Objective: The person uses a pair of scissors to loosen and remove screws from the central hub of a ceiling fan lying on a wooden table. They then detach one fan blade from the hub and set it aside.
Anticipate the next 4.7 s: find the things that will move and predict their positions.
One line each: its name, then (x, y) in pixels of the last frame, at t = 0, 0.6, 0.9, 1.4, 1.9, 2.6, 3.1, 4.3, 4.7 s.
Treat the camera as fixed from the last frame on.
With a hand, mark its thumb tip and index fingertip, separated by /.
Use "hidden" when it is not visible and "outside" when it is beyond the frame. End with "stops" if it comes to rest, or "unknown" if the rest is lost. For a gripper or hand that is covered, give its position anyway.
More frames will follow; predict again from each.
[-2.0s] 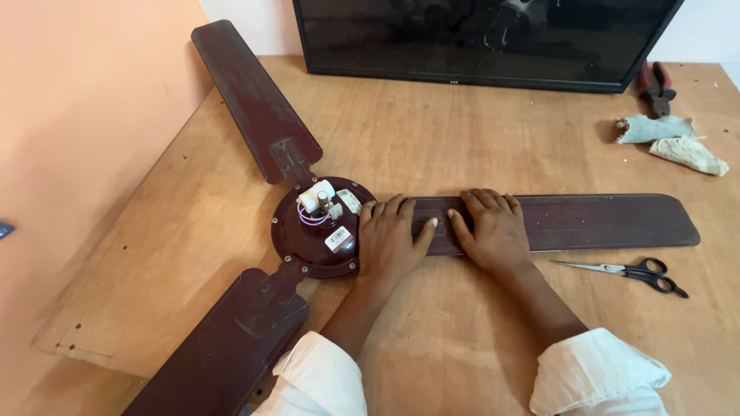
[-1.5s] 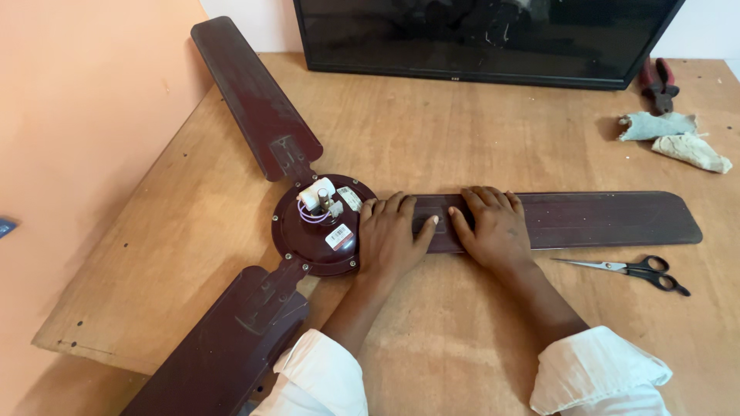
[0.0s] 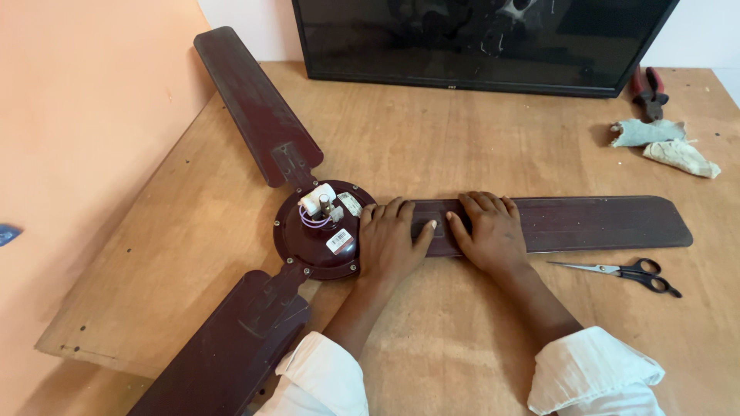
maroon three-blade ceiling fan: (327, 230) (327, 230) (333, 246) (333, 242) (315, 240) (312, 239) (306, 242) (298, 239) (299, 239)
black-handled scissors: (621, 270) (621, 270) (621, 270) (621, 270) (621, 270) (600, 288) (591, 325) (349, 213) (347, 213)
left hand: (432, 224)/(409, 203) (425, 237)/(408, 221) (423, 245)/(413, 234) (328, 222)/(309, 207) (301, 219)/(292, 204) (300, 216)/(289, 205) (303, 214)/(291, 208) (325, 227)/(288, 199) (324, 226)/(289, 197)
right hand: (452, 215)/(463, 194) (450, 228)/(460, 210) (452, 241)/(464, 223) (454, 241)/(465, 222) (517, 299)/(520, 285) (616, 310)/(615, 278) (600, 331)/(595, 309) (362, 198)/(354, 185) (360, 199)/(352, 186)

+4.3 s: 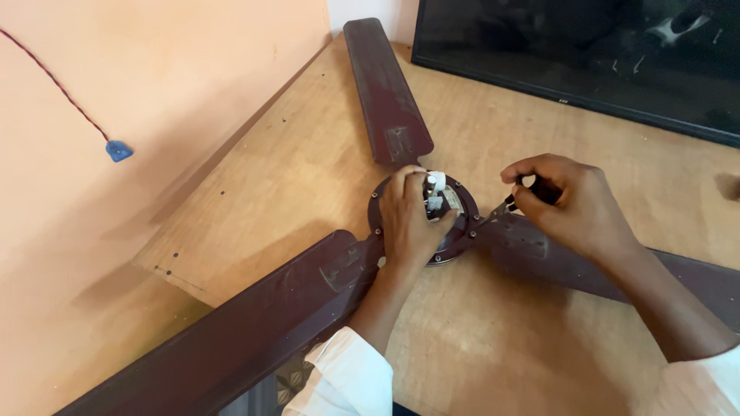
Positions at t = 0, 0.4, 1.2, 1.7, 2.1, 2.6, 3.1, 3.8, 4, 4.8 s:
black-handled scissors: (512, 201) (516, 200) (511, 199) (488, 213) (496, 202) (503, 200) (501, 203) (502, 202) (503, 201) (497, 205)
left hand: (455, 211)/(429, 176) (454, 210)/(430, 174) (456, 210)/(430, 175) (455, 213)/(433, 178) (454, 206)/(425, 163) (453, 196)/(444, 169) (453, 199)/(449, 172) (451, 198)/(448, 171) (454, 197)/(453, 173) (484, 216)/(479, 203)
right hand: (519, 190)/(511, 175) (520, 191)/(511, 176) (503, 181)/(517, 153) (485, 217)/(474, 199) (493, 195)/(479, 173) (500, 179)/(512, 163) (511, 180)/(499, 166) (512, 193)/(502, 157) (508, 184)/(512, 159) (497, 204)/(493, 189)

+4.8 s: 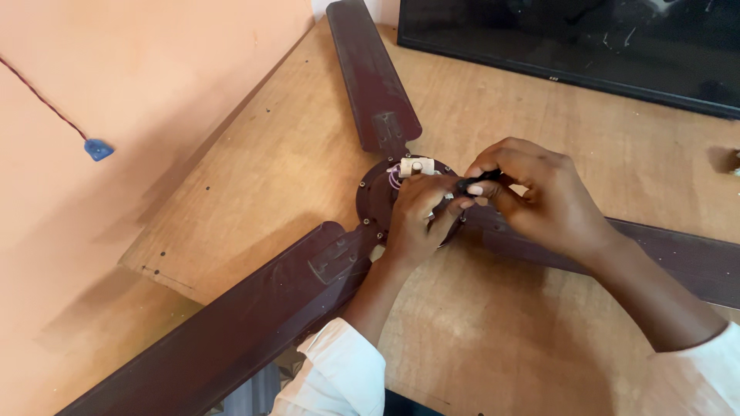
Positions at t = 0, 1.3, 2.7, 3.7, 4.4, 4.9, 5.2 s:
left hand: (470, 200)/(464, 187) (480, 220)/(469, 205) (481, 221)/(468, 205) (481, 218)/(466, 202) (480, 218)/(469, 205) stops
right hand: (480, 187)/(476, 173) (465, 176)/(472, 165) (480, 177)/(476, 165) (477, 176)/(473, 166) (498, 183)/(485, 170) (502, 189)/(484, 186) (480, 182)/(478, 186)

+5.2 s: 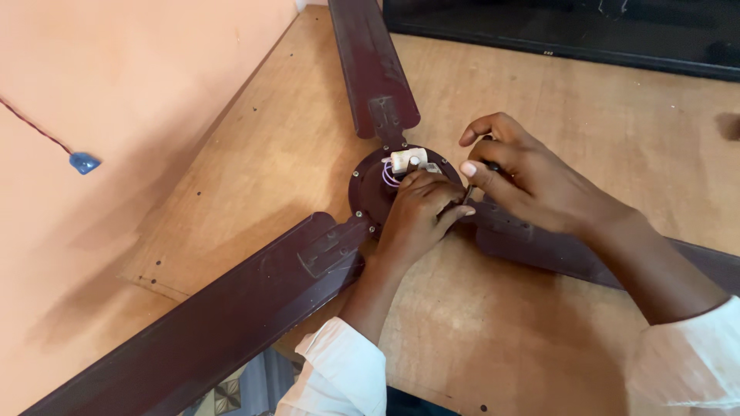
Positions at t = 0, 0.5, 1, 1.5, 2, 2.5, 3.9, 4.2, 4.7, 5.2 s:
black-handled scissors: (473, 183) (471, 172) (467, 176) (471, 171) (468, 171) (469, 166) (468, 165) (478, 155) (475, 170) (473, 162)
right hand: (469, 169)/(469, 173) (479, 168)/(459, 141) (491, 166)/(454, 151) (480, 159)/(454, 137) (489, 158)/(464, 138) (480, 175)/(464, 146) (456, 176)/(471, 136) (476, 163)/(476, 131) (509, 166)/(466, 104) (468, 169)/(471, 140)

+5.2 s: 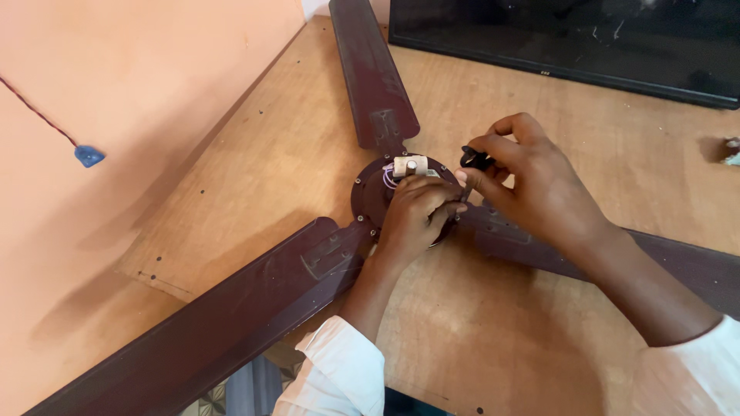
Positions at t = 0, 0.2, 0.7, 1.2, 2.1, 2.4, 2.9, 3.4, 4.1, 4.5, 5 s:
black-handled scissors: (473, 169) (477, 170) (471, 175) (466, 180) (471, 177) (467, 178) (467, 176) (461, 178) (467, 177) (468, 173) (472, 178)
right hand: (468, 175)/(472, 148) (471, 175)/(478, 150) (478, 184)/(458, 145) (484, 182)/(453, 151) (488, 159)/(471, 146) (488, 169)/(466, 149) (477, 164)/(463, 134) (473, 190)/(455, 156) (494, 171)/(471, 121) (479, 179)/(466, 141) (483, 169)/(478, 149)

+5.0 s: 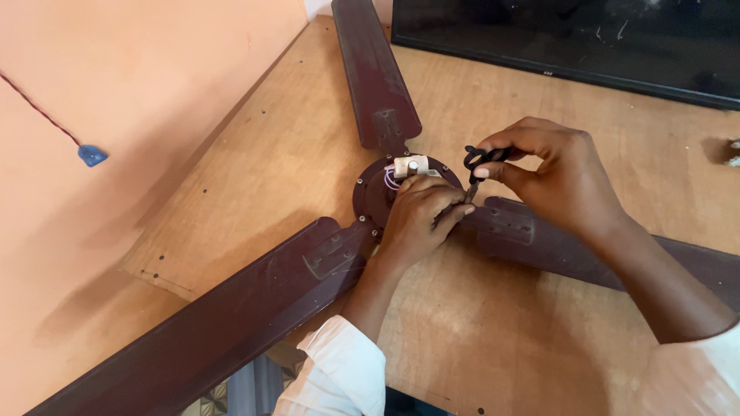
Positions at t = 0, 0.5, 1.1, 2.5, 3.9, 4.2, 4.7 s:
right hand: (486, 169)/(482, 149) (481, 172)/(486, 142) (478, 161)/(486, 141) (473, 166)/(468, 146) (505, 166)/(474, 133) (514, 175)/(473, 176) (480, 169)/(476, 118)

